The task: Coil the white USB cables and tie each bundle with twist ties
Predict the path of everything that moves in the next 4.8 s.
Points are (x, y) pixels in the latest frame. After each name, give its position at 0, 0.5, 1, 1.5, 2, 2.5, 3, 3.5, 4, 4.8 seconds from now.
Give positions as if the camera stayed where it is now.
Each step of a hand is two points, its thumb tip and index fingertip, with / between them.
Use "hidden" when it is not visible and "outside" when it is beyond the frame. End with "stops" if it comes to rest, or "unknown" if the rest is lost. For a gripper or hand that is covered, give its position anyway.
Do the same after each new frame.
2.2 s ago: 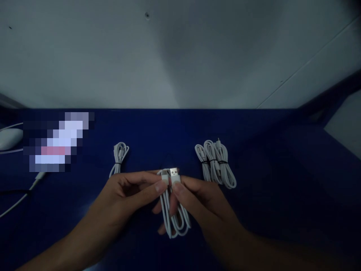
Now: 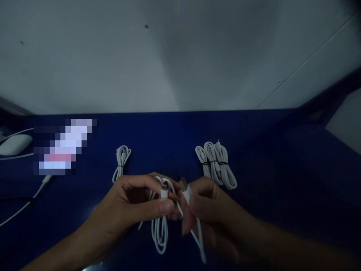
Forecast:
white USB cable: (165, 215) (162, 226) (162, 215) (157, 212) (157, 207) (153, 202) (153, 197) (156, 202) (157, 205) (157, 206)
left hand: (177, 201)/(173, 203) (177, 202)/(170, 208) (172, 195)/(165, 202) (168, 188)/(172, 193) (163, 176)/(172, 194) (144, 171)/(169, 174) (154, 171)/(165, 185) (168, 184)/(170, 196) (166, 187)/(177, 195) (164, 186)/(176, 195)
right hand: (181, 197)/(172, 232) (180, 209)/(176, 250) (174, 200)/(165, 222) (164, 202)/(164, 226) (168, 181)/(169, 212) (173, 171)/(166, 197) (174, 175)/(160, 191) (171, 186)/(174, 212) (168, 188)/(175, 214) (167, 191)/(172, 216)

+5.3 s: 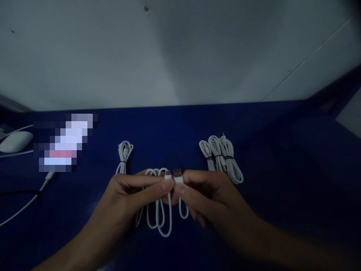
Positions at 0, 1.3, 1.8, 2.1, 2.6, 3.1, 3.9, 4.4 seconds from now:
left hand: (171, 180)/(182, 190) (172, 180)/(179, 188) (170, 182)/(175, 201) (171, 184)/(178, 192) (171, 185)/(178, 189) (171, 185)/(176, 187) (171, 183)/(173, 195) (175, 185)/(174, 197)

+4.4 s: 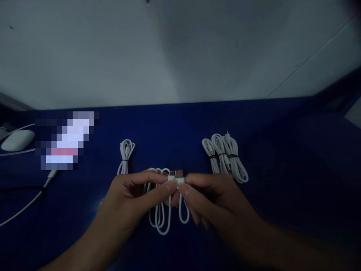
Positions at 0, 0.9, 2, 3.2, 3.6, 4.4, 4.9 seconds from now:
right hand: (175, 185)/(178, 213) (176, 185)/(177, 213) (176, 185)/(177, 213) (176, 187)/(178, 214) (176, 186)/(179, 215) (176, 189)/(185, 219) (176, 189)/(186, 221)

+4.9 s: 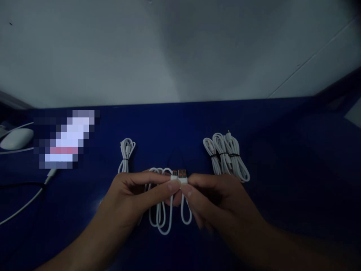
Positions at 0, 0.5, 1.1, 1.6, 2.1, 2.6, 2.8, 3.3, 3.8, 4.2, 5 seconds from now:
white USB cable: (164, 201) (165, 203) (165, 197) (167, 198) (168, 199) (165, 197) (164, 195) (166, 194) (166, 195) (165, 195) (162, 195)
left hand: (178, 184)/(182, 197) (181, 186)/(183, 189) (171, 168)/(177, 188) (180, 183)/(188, 186) (179, 185)/(185, 185) (172, 175)/(184, 178) (173, 174)/(185, 179) (173, 181)/(177, 199) (173, 180)/(174, 204) (173, 180)/(174, 202) (155, 162)/(167, 164)
right hand: (178, 189)/(188, 221) (180, 194)/(188, 220) (181, 186)/(186, 215) (177, 187)/(180, 213) (179, 186)/(179, 208) (188, 176)/(177, 204) (183, 175)/(171, 206) (184, 173)/(174, 205) (184, 174)/(174, 207) (182, 175)/(173, 208) (184, 177)/(191, 218)

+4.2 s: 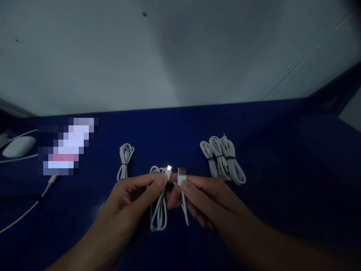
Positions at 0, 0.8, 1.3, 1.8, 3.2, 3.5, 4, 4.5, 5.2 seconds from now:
white USB cable: (162, 198) (159, 198) (165, 195) (170, 201) (173, 194) (172, 192) (170, 184) (168, 176) (169, 175)
left hand: (170, 183)/(171, 205) (152, 166)/(165, 168) (173, 185)/(159, 180) (181, 197)/(174, 155) (169, 186)/(194, 181) (167, 185)/(195, 183) (153, 172)/(181, 175) (158, 168)/(174, 165) (161, 168)/(171, 159)
right hand: (178, 177)/(170, 210) (179, 180)/(187, 219) (191, 171)/(189, 200) (176, 194)/(183, 217) (184, 169)/(194, 207) (192, 160)/(189, 193) (195, 164)/(203, 202) (202, 150)/(187, 168) (201, 153)/(175, 172)

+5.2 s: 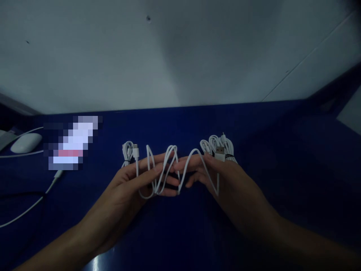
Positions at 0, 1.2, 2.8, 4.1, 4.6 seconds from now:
white USB cable: (170, 169) (178, 165) (180, 170) (181, 170) (183, 171)
left hand: (163, 163)/(172, 155) (158, 159)/(171, 148) (158, 154)/(169, 144) unknown
right hand: (201, 148)/(176, 166) (206, 139)/(189, 147) (205, 147)/(182, 146) (218, 143)/(188, 153) (221, 144)/(196, 148)

